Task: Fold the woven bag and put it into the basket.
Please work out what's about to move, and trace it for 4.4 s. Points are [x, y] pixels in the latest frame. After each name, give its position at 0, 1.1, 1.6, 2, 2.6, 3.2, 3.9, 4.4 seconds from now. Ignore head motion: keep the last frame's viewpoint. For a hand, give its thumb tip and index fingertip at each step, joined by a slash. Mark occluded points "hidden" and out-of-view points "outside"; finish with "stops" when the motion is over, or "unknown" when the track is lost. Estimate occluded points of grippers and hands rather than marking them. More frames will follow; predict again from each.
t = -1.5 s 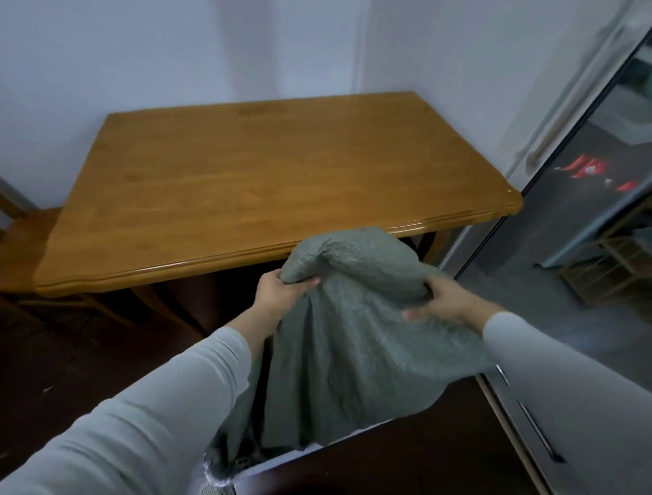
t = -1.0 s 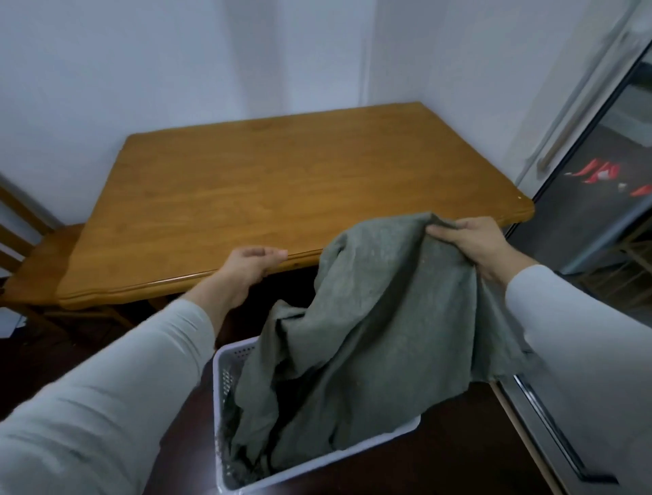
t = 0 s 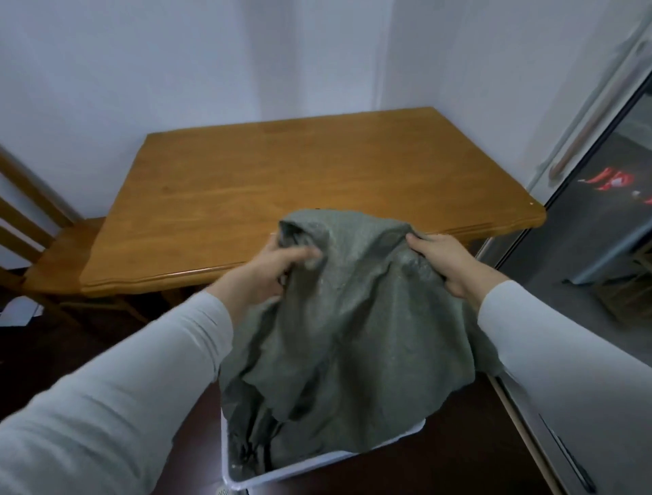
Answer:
green woven bag: [351, 332] [353, 317] [425, 314] [428, 325] [400, 343] [392, 328] [380, 323] [363, 363]
left hand: [326, 255]/[300, 237] [338, 191]/[327, 202] [395, 372]/[347, 295] [393, 369]/[390, 367] [367, 384]/[343, 337] [338, 322]/[335, 320] [318, 285]/[317, 289] [321, 330]/[298, 309]
right hand: [400, 236]/[396, 246] [397, 230]/[397, 233] [513, 269]/[495, 272] [518, 276]/[528, 280] [396, 352]/[397, 358] [410, 297]/[403, 304] [408, 268]/[406, 270] [386, 337]/[392, 322]

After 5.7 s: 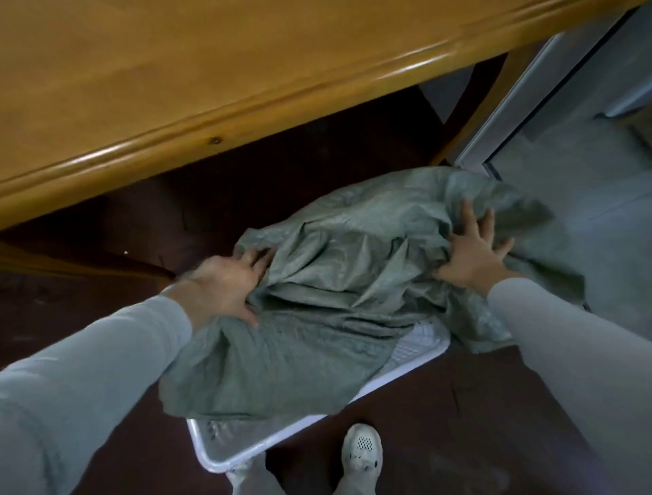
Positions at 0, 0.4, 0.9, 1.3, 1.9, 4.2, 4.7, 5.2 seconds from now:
green woven bag: [362, 281] [348, 287] [336, 325] [330, 326] [292, 494] outside outside [261, 446]
left hand: [265, 316]/[270, 248] [306, 252]/[286, 197] [291, 337]/[284, 314] [282, 355]/[269, 293] outside/[49, 190] unknown
right hand: [424, 271]/[430, 224] [383, 274]/[383, 246] [353, 327]/[348, 304] [380, 297]/[381, 296] [350, 324]/[339, 197] [441, 420]/[415, 235] unknown

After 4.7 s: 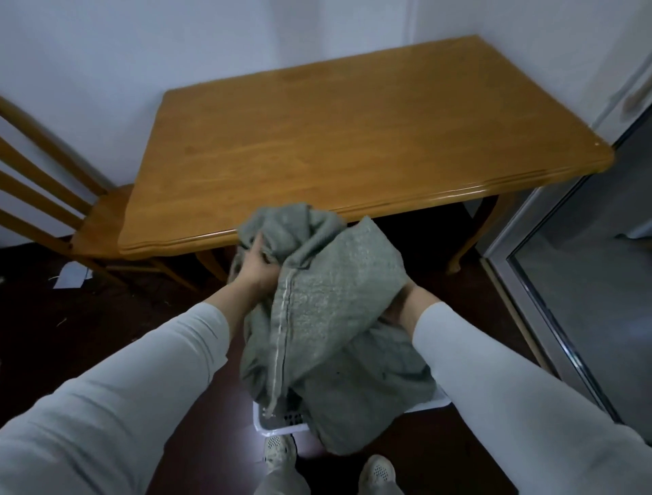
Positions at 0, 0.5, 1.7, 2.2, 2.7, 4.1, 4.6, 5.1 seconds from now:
green woven bag: [331, 316] [346, 333] [336, 349] [332, 335] [326, 345] [311, 261] [278, 267] [238, 256]
left hand: [299, 249]/[278, 235] [334, 287]/[325, 265] [322, 352]/[326, 326] [320, 301]/[322, 274] [307, 261]/[319, 230] [319, 286]/[244, 131] [311, 218]/[286, 128] [265, 159]/[258, 138]

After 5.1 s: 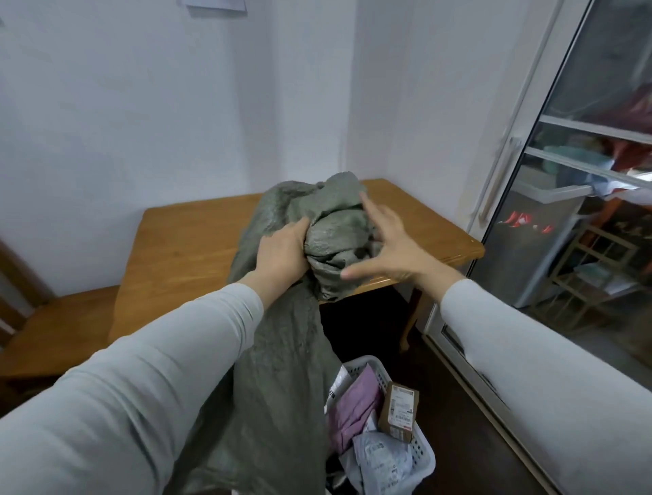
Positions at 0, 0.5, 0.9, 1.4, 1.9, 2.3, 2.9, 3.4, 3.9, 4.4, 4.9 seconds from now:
green woven bag: [295, 306] [303, 282] [306, 259] [262, 289] [271, 303] [303, 289] [470, 433] outside hidden hidden outside
left hand: [316, 246]/[311, 235] [332, 270]/[289, 182] [328, 264]/[266, 180] [295, 235]/[276, 194] [301, 304]/[269, 194] [291, 337]/[245, 220] [512, 436]/[507, 339] outside unknown
right hand: [344, 273]/[362, 193] [369, 235]/[376, 217] [365, 226]/[355, 217] [355, 233]/[384, 169] [334, 259]/[351, 227] [372, 265]/[389, 245] [601, 466]/[605, 416] outside unknown

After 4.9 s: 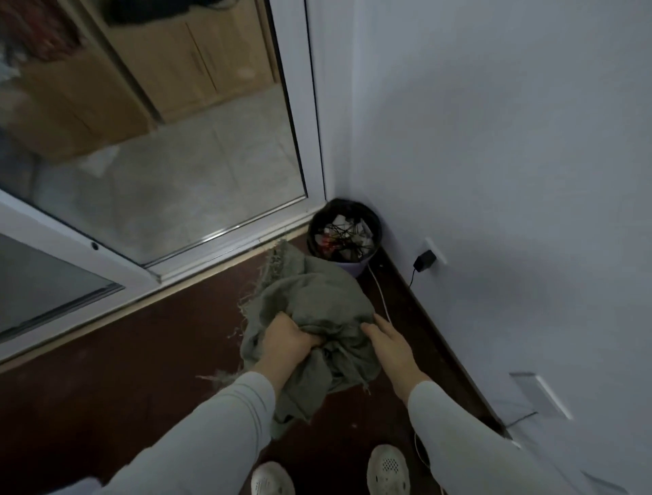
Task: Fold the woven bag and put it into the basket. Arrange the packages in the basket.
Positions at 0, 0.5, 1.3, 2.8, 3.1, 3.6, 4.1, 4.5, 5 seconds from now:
green woven bag: [311, 327] [355, 321] [347, 320] hidden hidden hidden hidden hidden hidden
white padded mailer with faint label: outside outside outside outside outside [148, 481] outside outside outside
left hand: [332, 334]/[303, 314] [369, 328]/[355, 317] [344, 350]/[332, 323] outside outside outside outside outside outside
right hand: [360, 322]/[367, 312] [389, 312]/[401, 304] [349, 329]/[349, 313] outside/[165, 490] outside [152, 490]/[145, 488] outside outside outside

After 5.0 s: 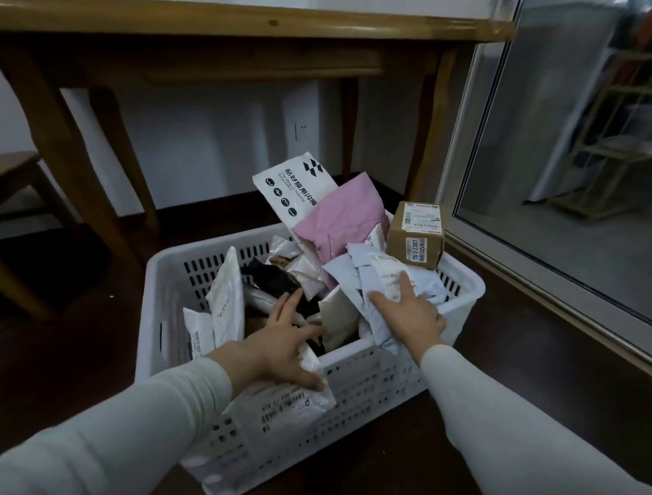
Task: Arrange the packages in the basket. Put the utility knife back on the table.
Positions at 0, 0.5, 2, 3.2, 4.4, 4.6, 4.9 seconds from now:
glossy white bubble mailer with barcode: [283, 403] [264, 319] [252, 380] [252, 380] hidden hidden hidden
pale blue plastic mailer: [385, 288] [365, 292] [351, 322] [335, 310] hidden hidden hidden
small brown cardboard box: [417, 235] [417, 235] [373, 233] [405, 230] hidden hidden hidden
pink plastic mailer: [343, 215] [343, 215] [315, 236] [322, 227] hidden hidden hidden
left hand: [322, 386]/[329, 326] [283, 283]/[263, 266] [337, 302]/[324, 257] [304, 334]/[359, 289] outside outside outside
right hand: [373, 290]/[404, 272] [371, 294]/[379, 282] [382, 255]/[377, 235] [391, 287]/[392, 262] outside outside outside

